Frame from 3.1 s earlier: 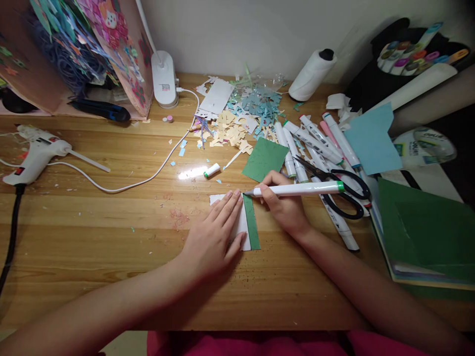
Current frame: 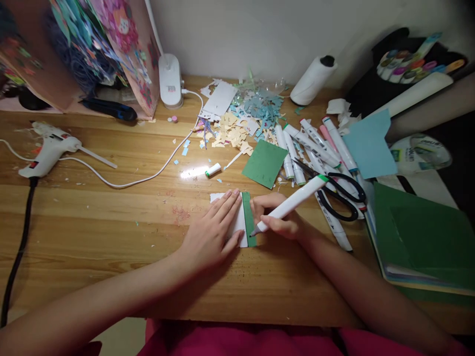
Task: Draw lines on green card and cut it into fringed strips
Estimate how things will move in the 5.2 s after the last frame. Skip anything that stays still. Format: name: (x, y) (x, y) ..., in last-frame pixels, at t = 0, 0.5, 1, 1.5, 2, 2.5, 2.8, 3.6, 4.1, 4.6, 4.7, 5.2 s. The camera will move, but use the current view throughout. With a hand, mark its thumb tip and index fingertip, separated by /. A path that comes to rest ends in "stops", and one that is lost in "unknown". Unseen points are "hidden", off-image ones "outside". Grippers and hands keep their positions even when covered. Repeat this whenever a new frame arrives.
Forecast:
white marker with green end: (291, 204) (312, 187) (299, 187) (296, 188) (298, 188) (297, 188) (291, 193) (277, 208) (279, 205) (280, 210) (279, 217) (307, 186)
right hand: (256, 225)/(265, 230) (277, 185)/(279, 198) (265, 179)/(267, 190) (263, 180)/(268, 191) (264, 180)/(269, 192) (263, 188)/(271, 200) (258, 198)/(271, 207) (253, 227)/(269, 225) (254, 228)/(270, 226) (255, 230)/(270, 227) (257, 232)/(271, 230) (276, 192)/(276, 205)

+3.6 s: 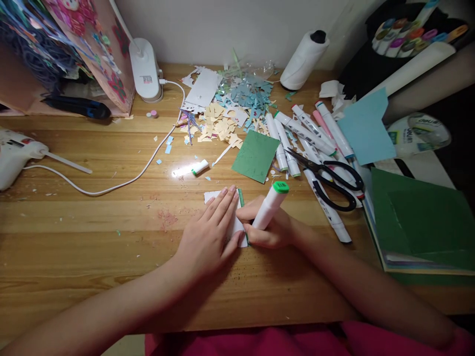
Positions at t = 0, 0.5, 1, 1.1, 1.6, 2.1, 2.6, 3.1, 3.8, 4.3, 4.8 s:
white marker with green end: (269, 208) (270, 204) (271, 210) (271, 217) (299, 182) (297, 188) (269, 218) (329, 154) (259, 136) (265, 205) (238, 205)
white card with doodles on one side: (226, 219) (226, 219) (226, 219) (226, 219) (222, 222) (204, 229) (199, 230) (191, 226) (181, 231) (148, 258) (196, 230)
green card square with many ruled lines: (242, 203) (242, 203) (242, 203) (242, 203) (242, 203) (226, 222) (229, 230) (286, 152) (285, 162) (281, 165) (276, 169)
plain green card square: (255, 156) (255, 156) (255, 156) (255, 156) (255, 156) (255, 156) (255, 156) (255, 156) (237, 155) (240, 249) (231, 232)
left hand: (241, 231)/(240, 195) (240, 231)/(240, 195) (241, 231)/(238, 196) (241, 231)/(238, 195) (235, 241)/(234, 198) (210, 225)/(199, 202) (204, 218)/(198, 212) (198, 212)/(197, 200) (190, 212)/(194, 200) (169, 229)/(152, 224) (203, 210)/(199, 202)
right hand: (245, 230)/(261, 227) (245, 230)/(262, 228) (247, 233)/(262, 229) (248, 234)/(264, 231) (266, 190)/(268, 204) (260, 181)/(254, 184) (231, 210)/(244, 198) (309, 138)/(320, 132) (264, 134)/(263, 120) (248, 189)/(255, 172) (237, 201)/(230, 196)

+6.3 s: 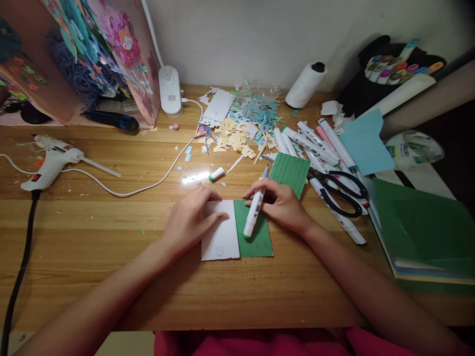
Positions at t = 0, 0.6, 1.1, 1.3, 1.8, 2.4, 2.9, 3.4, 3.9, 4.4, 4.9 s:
white marker with green end: (255, 206) (269, 204) (262, 205) (264, 211) (275, 218) (265, 210) (266, 209) (264, 209) (270, 207) stops
white card with doodles on one side: (220, 229) (217, 226) (221, 226) (220, 233) (220, 232) (220, 221) (220, 219) (219, 230) (228, 217) (225, 222) (224, 223)
left hand: (225, 213)/(221, 203) (222, 242)/(230, 244) (217, 247)/(255, 252) (212, 261)/(245, 263) (229, 270)/(241, 206) (236, 241)/(230, 190) (235, 236)/(230, 193) (215, 218)/(216, 201) (224, 236)/(238, 217) (212, 241)/(240, 221) (234, 259)/(239, 220)
right hand: (249, 203)/(248, 196) (252, 193)/(254, 186) (249, 199)/(253, 190) (249, 219)/(256, 198) (251, 215)/(264, 201) (251, 203)/(265, 194) (253, 204)/(265, 196) (254, 204)/(263, 196) (258, 195)/(262, 192) stops

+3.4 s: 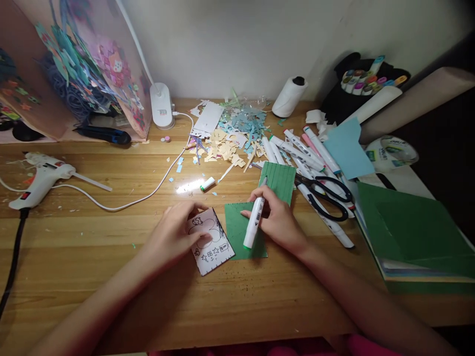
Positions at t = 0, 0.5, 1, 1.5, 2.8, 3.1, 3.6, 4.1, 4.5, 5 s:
white marker with green end: (255, 218) (259, 216) (259, 216) (259, 216) (259, 216) (259, 216) (273, 218) (277, 207) (274, 213) (275, 212)
white card with doodles on one side: (211, 241) (220, 227) (217, 232) stops
left hand: (207, 229)/(207, 212) (216, 247)/(230, 227) (204, 252)/(232, 231) (226, 270)/(230, 230) (233, 252)/(226, 212) stops
right hand: (245, 213)/(253, 205) (248, 204)/(252, 201) (249, 204)/(252, 201) (249, 204)/(252, 201) (249, 205)/(252, 200) (249, 204)/(252, 200) (256, 203)/(256, 190) (244, 206)/(245, 204) (242, 211)/(242, 207) (243, 213)/(243, 209)

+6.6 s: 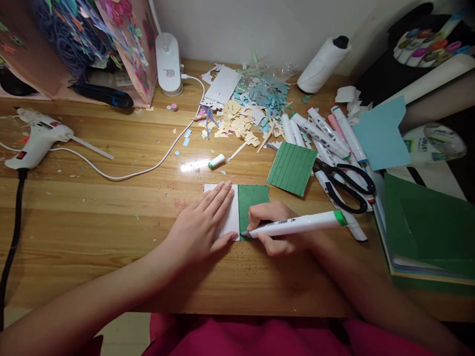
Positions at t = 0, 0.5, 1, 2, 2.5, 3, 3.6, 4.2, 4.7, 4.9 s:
white marker with green end: (295, 225) (293, 226) (291, 218) (296, 200) (297, 201) (296, 201) (300, 205) (296, 218) (291, 219) (290, 215)
right hand: (262, 235)/(262, 238) (261, 240)/(258, 242) (263, 241)/(258, 240) (257, 192)/(259, 189) (256, 193)/(259, 190) (257, 193)/(260, 192) (259, 208)/(263, 209) (264, 234)/(265, 233) (263, 241)/(263, 239) (265, 242)/(264, 240)

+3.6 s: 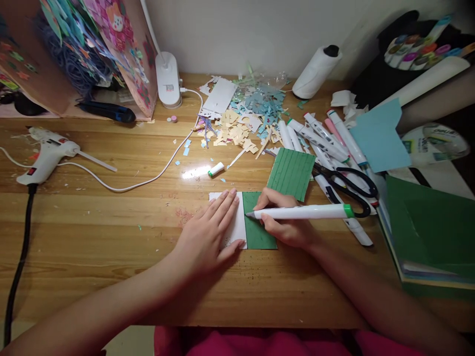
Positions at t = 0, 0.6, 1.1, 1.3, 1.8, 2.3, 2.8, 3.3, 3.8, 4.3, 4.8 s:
white marker with green end: (300, 212) (296, 225) (292, 225) (291, 222) (291, 219) (294, 213) (311, 198) (302, 203) (302, 205) (305, 208) (308, 213)
right hand: (260, 215)/(263, 216) (265, 241)/(266, 241) (265, 249)/(264, 247) (267, 250)/(266, 247) (266, 249)/(267, 245) (272, 244)/(267, 238) (268, 198)/(268, 200) (262, 195)/(263, 194) (260, 200)/(262, 198) (262, 204)/(266, 204) (267, 218)/(269, 219)

